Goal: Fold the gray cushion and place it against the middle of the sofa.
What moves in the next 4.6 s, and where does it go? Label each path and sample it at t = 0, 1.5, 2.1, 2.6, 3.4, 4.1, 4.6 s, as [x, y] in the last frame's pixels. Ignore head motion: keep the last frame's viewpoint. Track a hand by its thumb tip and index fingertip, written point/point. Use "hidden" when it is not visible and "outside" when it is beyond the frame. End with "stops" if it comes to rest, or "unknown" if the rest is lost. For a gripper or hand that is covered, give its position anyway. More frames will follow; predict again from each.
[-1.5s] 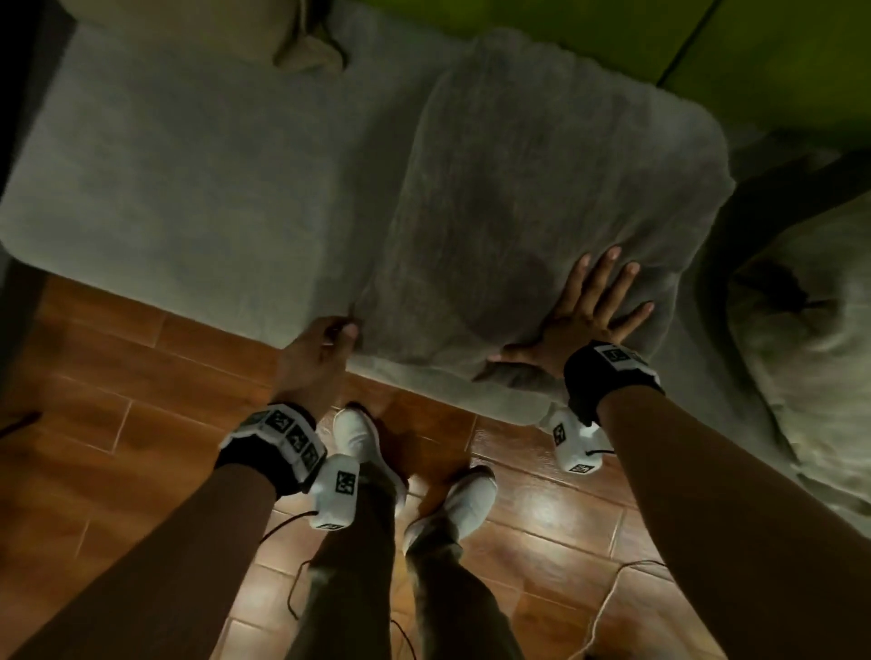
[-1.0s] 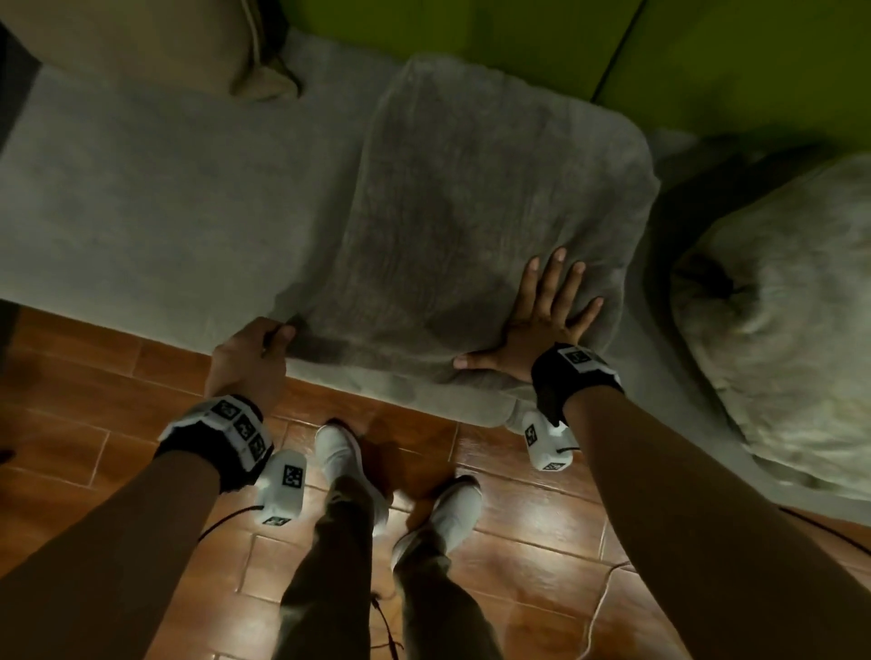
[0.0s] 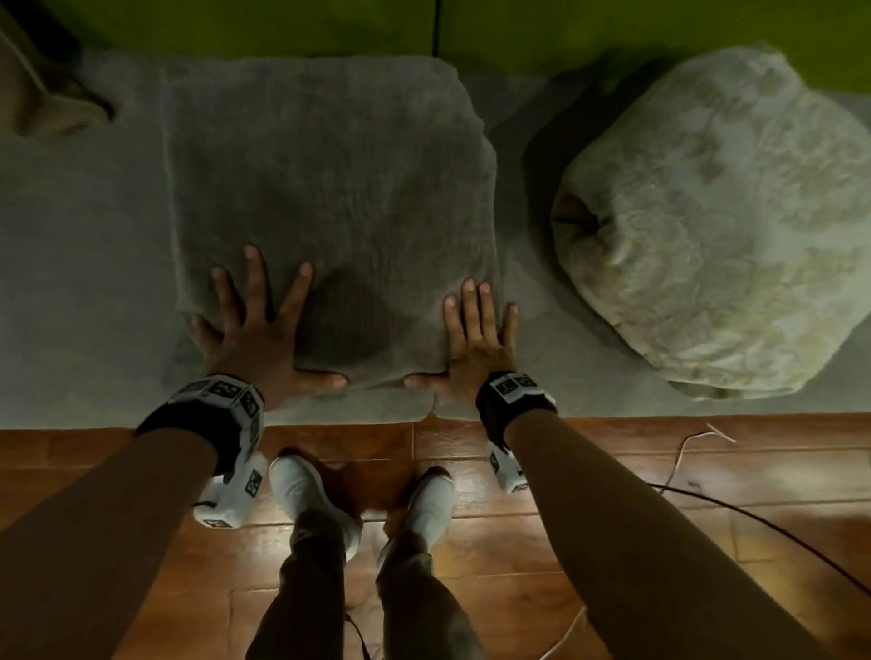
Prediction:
gray cushion: [333, 220] [311, 178] [323, 132] [321, 160] [302, 159] [311, 144] [320, 139]
left hand: [352, 385]/[304, 265] [267, 323]/[220, 223] [282, 128]/[267, 69] [182, 41]/[202, 47] [219, 110]/[221, 104] [156, 10]/[152, 23] outside/[170, 15]
right hand: [404, 378]/[454, 291] [392, 328]/[446, 245] [376, 136]/[367, 85] [478, 48]/[474, 93] [469, 128]/[448, 137] [519, 23]/[531, 35] [529, 55]/[535, 29]

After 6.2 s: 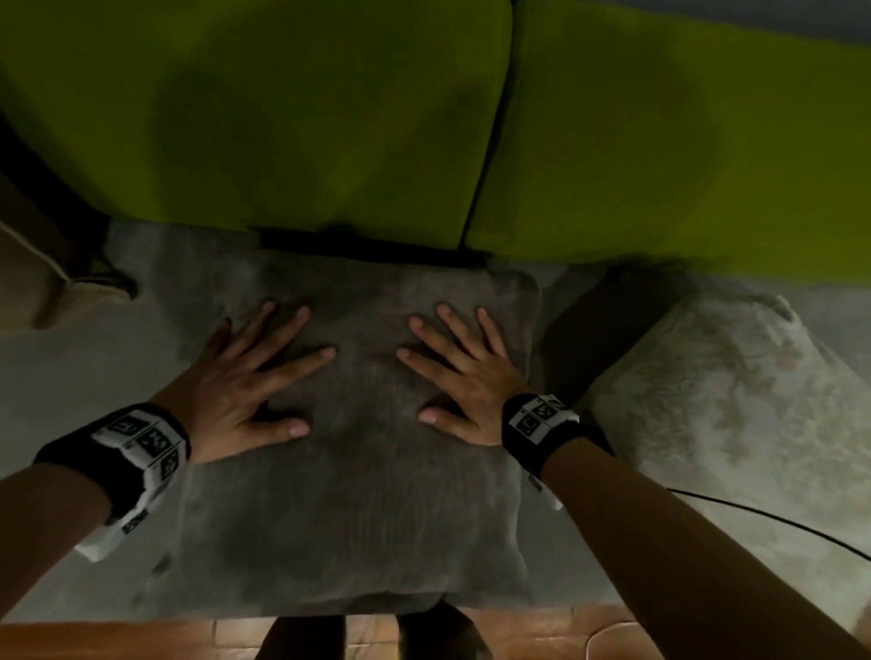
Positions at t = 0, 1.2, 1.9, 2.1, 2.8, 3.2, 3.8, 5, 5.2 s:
gray cushion: [357, 429] [341, 439] [353, 438] [352, 443] [350, 452] [356, 449] [367, 445] [342, 451] [345, 445]
left hand: [306, 424]/[327, 349] [239, 280]/[284, 233] [197, 261]/[198, 254] [200, 257]/[200, 249] [153, 259]/[155, 241] [151, 250]/[158, 235] [173, 225]/[168, 212] [267, 494]/[219, 381] [312, 580]/[281, 452]
right hand: [421, 410]/[406, 346] [481, 311]/[486, 261] [526, 277]/[520, 276] [525, 290]/[524, 286] [573, 266]/[570, 258] [525, 274]/[539, 261] [562, 248]/[569, 247] [462, 455]/[518, 368] [368, 590]/[421, 474]

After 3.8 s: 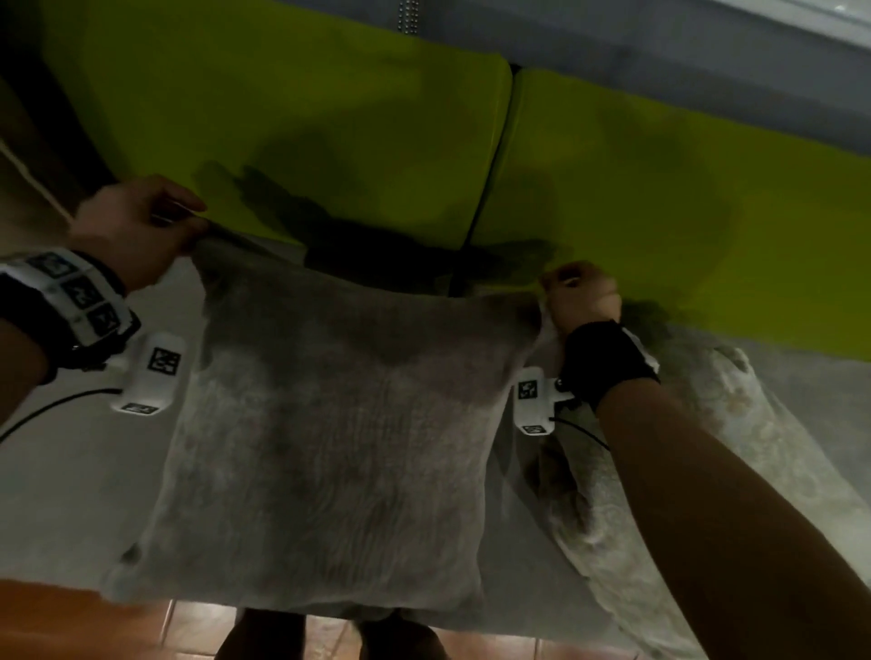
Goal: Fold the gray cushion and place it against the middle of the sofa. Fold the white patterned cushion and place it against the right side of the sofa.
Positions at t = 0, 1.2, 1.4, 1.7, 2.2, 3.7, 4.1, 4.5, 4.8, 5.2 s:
gray cushion: [343, 435] [336, 418] [337, 419] [341, 409] [343, 395] [376, 347] [414, 242] [420, 252] [404, 261] [404, 261]
left hand: [205, 221]/[202, 210] [246, 462]/[221, 357] [273, 555]/[265, 433] [285, 545]/[270, 424] [141, 542]/[154, 522] [204, 370]/[225, 309] [254, 323]/[235, 190] [309, 288]/[278, 197] [299, 339]/[287, 317] [553, 471]/[551, 448]
right hand: [544, 283]/[551, 284] [426, 451]/[487, 380] [324, 576]/[390, 471] [358, 563]/[439, 468] [458, 619]/[476, 558] [494, 400]/[517, 356] [511, 327]/[570, 259] [499, 297]/[562, 269] [547, 364]/[588, 330] outside

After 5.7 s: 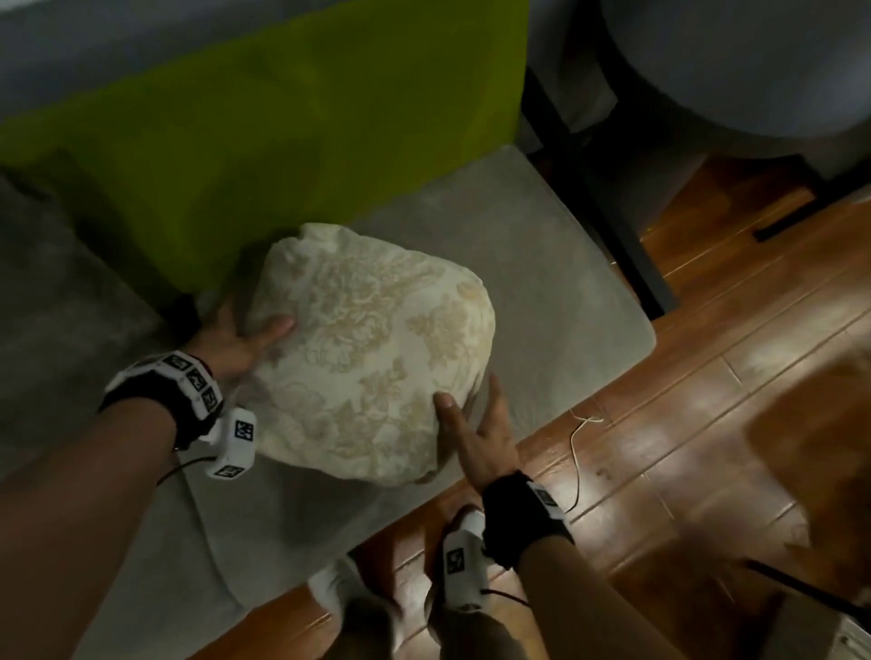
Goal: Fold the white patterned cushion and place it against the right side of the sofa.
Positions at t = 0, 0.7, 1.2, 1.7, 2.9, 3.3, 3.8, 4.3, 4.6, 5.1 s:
white patterned cushion: [367, 354] [413, 288] [429, 296] [419, 294] [425, 295] [427, 302] [437, 296] [427, 304] stops
left hand: [292, 313]/[233, 300] [370, 331]/[323, 317] [321, 373]/[308, 367] [392, 407]/[380, 397] [360, 446]/[351, 445] [361, 482]/[348, 472] [482, 359]/[407, 292] [477, 375]/[413, 312] [478, 373]/[414, 309] [471, 368]/[403, 317]
right hand: [442, 393]/[485, 365] [511, 224]/[519, 214] [564, 244]/[557, 233] [540, 340]/[530, 329] [583, 327]/[576, 318] [588, 329]/[585, 319] [475, 345]/[477, 281] [510, 376]/[517, 319] [550, 379]/[559, 330] [462, 379]/[460, 299]

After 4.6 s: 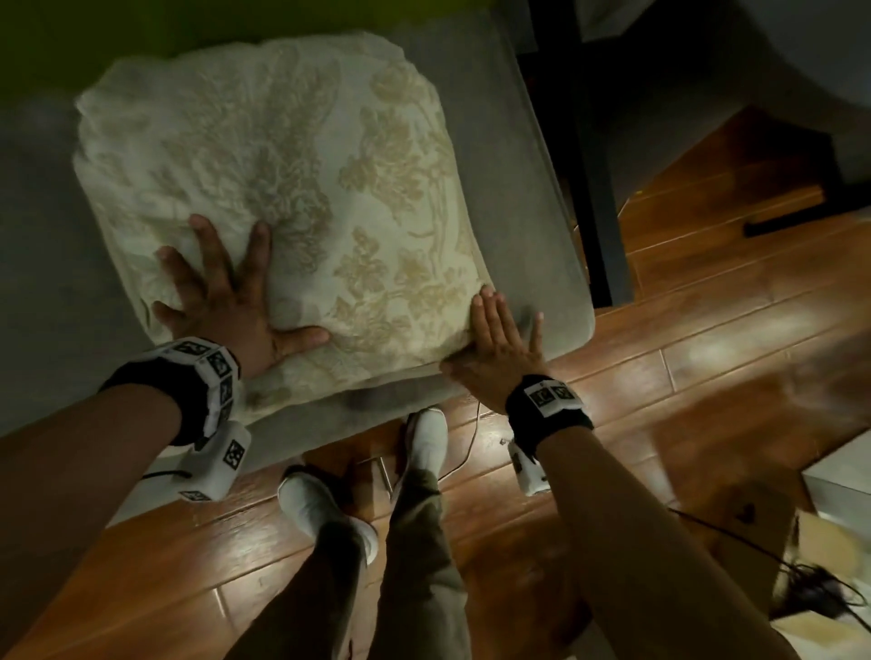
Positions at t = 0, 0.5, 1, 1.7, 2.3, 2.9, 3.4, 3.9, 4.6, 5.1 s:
white patterned cushion: [283, 218] [282, 218] [288, 227] [261, 218] [268, 217] [223, 216] [275, 225] [279, 202] [288, 211] [293, 236]
left hand: [336, 338]/[264, 224] [330, 328]/[245, 232] [320, 359]/[224, 262] [286, 343]/[188, 274] [171, 412]/[152, 402] [234, 358]/[136, 299] [345, 343]/[278, 271] [312, 329]/[225, 215] [81, 191]/[87, 197] [77, 83]/[98, 117]
right hand: [449, 356]/[479, 296] [318, 339]/[340, 226] [380, 376]/[380, 288] [302, 359]/[275, 274] [295, 348]/[282, 260] [340, 349]/[373, 210] [355, 344]/[393, 239] [398, 312]/[390, 200] [487, 184]/[469, 160] [393, 39]/[392, 77]

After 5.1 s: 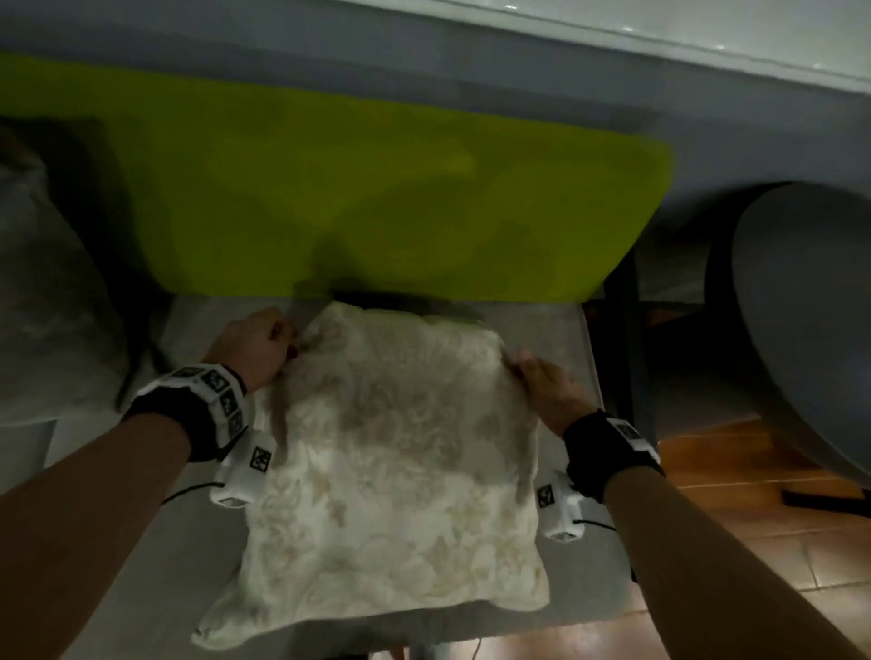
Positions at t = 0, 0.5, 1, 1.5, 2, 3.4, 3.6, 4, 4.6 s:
white patterned cushion: [397, 469] [392, 478] [404, 467] [411, 444] [405, 446] [402, 445] [397, 450] [411, 430] [401, 445]
left hand: [294, 327]/[292, 343] [319, 367]/[321, 364] [243, 280]/[244, 295] [397, 443]/[387, 375] [367, 418]/[345, 356] [380, 396]/[376, 340] [358, 388]/[344, 338] [372, 362]/[362, 307] [386, 354]/[373, 324]
right hand: [515, 353]/[503, 362] [514, 389]/[497, 377] [588, 320]/[577, 308] [426, 442]/[429, 382] [496, 418]/[502, 369] [459, 397]/[465, 351] [478, 391]/[488, 355] [500, 348]/[510, 297] [459, 360]/[458, 331]

